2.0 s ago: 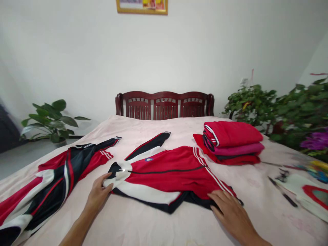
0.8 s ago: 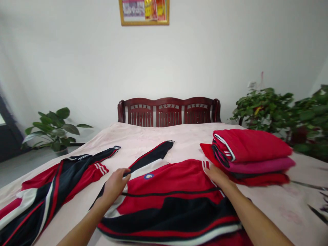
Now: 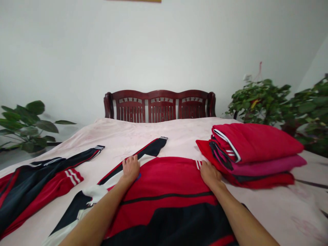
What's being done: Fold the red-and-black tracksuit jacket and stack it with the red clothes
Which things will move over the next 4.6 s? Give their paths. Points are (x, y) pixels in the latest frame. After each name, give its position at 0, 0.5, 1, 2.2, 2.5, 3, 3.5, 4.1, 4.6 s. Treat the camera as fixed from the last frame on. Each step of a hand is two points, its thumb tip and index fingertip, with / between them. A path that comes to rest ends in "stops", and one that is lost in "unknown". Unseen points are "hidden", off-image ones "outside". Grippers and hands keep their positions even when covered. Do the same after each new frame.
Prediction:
red-and-black tracksuit jacket: (167, 202) (166, 209) (160, 215) stops
left hand: (138, 160)/(138, 155) (131, 210)/(135, 191) (98, 230)/(104, 209) (97, 230)/(102, 211) stops
right hand: (204, 164)/(203, 164) (202, 211)/(198, 195) (215, 216)/(208, 204) stops

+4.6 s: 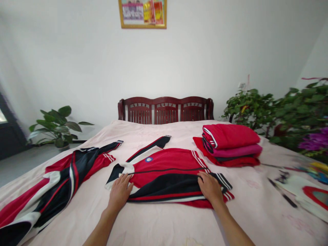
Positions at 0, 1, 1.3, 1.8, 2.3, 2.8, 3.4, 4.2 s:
right hand: (200, 177)/(197, 174) (200, 177)/(197, 173) (200, 177)/(197, 174) (200, 177)/(197, 174) (200, 177)/(197, 174) (200, 177)/(197, 174) (200, 176)/(197, 174) (199, 157)/(196, 157)

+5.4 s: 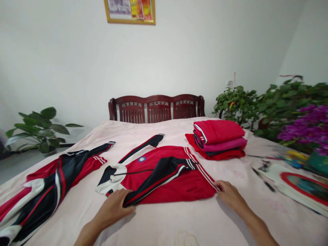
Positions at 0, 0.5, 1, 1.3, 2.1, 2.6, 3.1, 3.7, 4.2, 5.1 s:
left hand: (131, 205)/(133, 196) (134, 180)/(136, 178) (133, 182)/(132, 179) (132, 188)/(132, 178) (126, 196)/(134, 189) (121, 197)/(130, 186) (117, 197)/(125, 192) (124, 186)/(123, 194) (119, 194)/(126, 191) (144, 186)/(145, 175)
right hand: (220, 193)/(213, 186) (213, 174)/(209, 174) (203, 168)/(201, 170) (190, 164)/(193, 165) (212, 172)/(211, 173) (214, 173)/(214, 171) (212, 172)/(213, 170) (212, 173)/(212, 169) (217, 172)/(215, 169) (198, 176)/(198, 168)

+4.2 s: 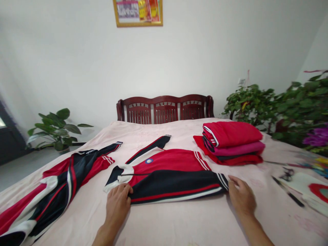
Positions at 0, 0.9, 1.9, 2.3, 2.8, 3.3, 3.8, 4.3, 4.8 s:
left hand: (126, 197)/(132, 194) (151, 190)/(151, 178) (142, 189)/(142, 178) stops
right hand: (231, 180)/(228, 176) (209, 182)/(208, 174) (211, 181)/(214, 173) (212, 181)/(214, 174) (212, 181)/(214, 173) (211, 180)/(214, 173) (212, 181)/(214, 173) (212, 182)/(211, 174) (213, 183)/(211, 175)

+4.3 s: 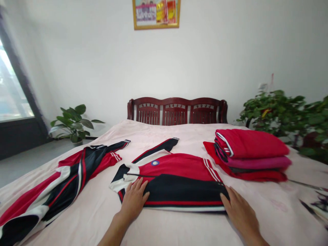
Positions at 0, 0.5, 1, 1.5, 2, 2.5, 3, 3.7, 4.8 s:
left hand: (147, 192)/(148, 181) (147, 192)/(148, 181) (146, 169)/(148, 171) (153, 156)/(152, 151) (153, 153)/(155, 153) (154, 165)/(156, 164) (154, 155)/(154, 154) (148, 169)/(154, 171) (135, 163)/(137, 164)
right hand: (223, 196)/(222, 186) (224, 197)/(222, 187) (222, 187)/(220, 182) (194, 155)/(194, 153) (196, 154)/(194, 154) (201, 169)/(196, 169) (201, 172)/(196, 171) (165, 161)/(161, 160) (212, 172)/(207, 170)

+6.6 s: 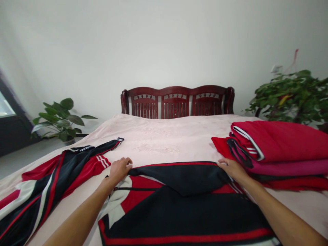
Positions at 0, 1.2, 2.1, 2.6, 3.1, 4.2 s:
red-and-black tracksuit jacket: (176, 201) (173, 201) (176, 202) (177, 201) (182, 201) (157, 206)
left hand: (133, 165)/(133, 165) (147, 175)/(149, 175) (155, 184)/(154, 183) (145, 182)/(144, 183) (221, 211)/(211, 184) (167, 189)/(171, 174)

